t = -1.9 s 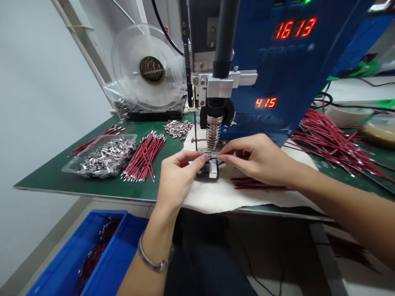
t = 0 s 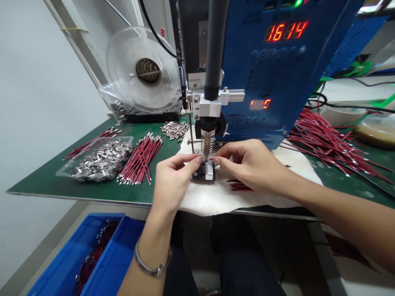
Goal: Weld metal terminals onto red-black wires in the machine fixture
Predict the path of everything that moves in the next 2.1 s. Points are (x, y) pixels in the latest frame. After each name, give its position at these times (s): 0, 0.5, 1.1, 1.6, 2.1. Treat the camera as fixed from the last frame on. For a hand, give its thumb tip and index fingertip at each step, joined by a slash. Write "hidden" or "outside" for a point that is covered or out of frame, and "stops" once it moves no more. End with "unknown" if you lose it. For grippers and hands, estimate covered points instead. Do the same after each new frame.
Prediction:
right hand: (216, 160)/(215, 165) (215, 160)/(214, 165) (215, 160)/(214, 165) (215, 161)/(213, 164) (222, 169)/(217, 172)

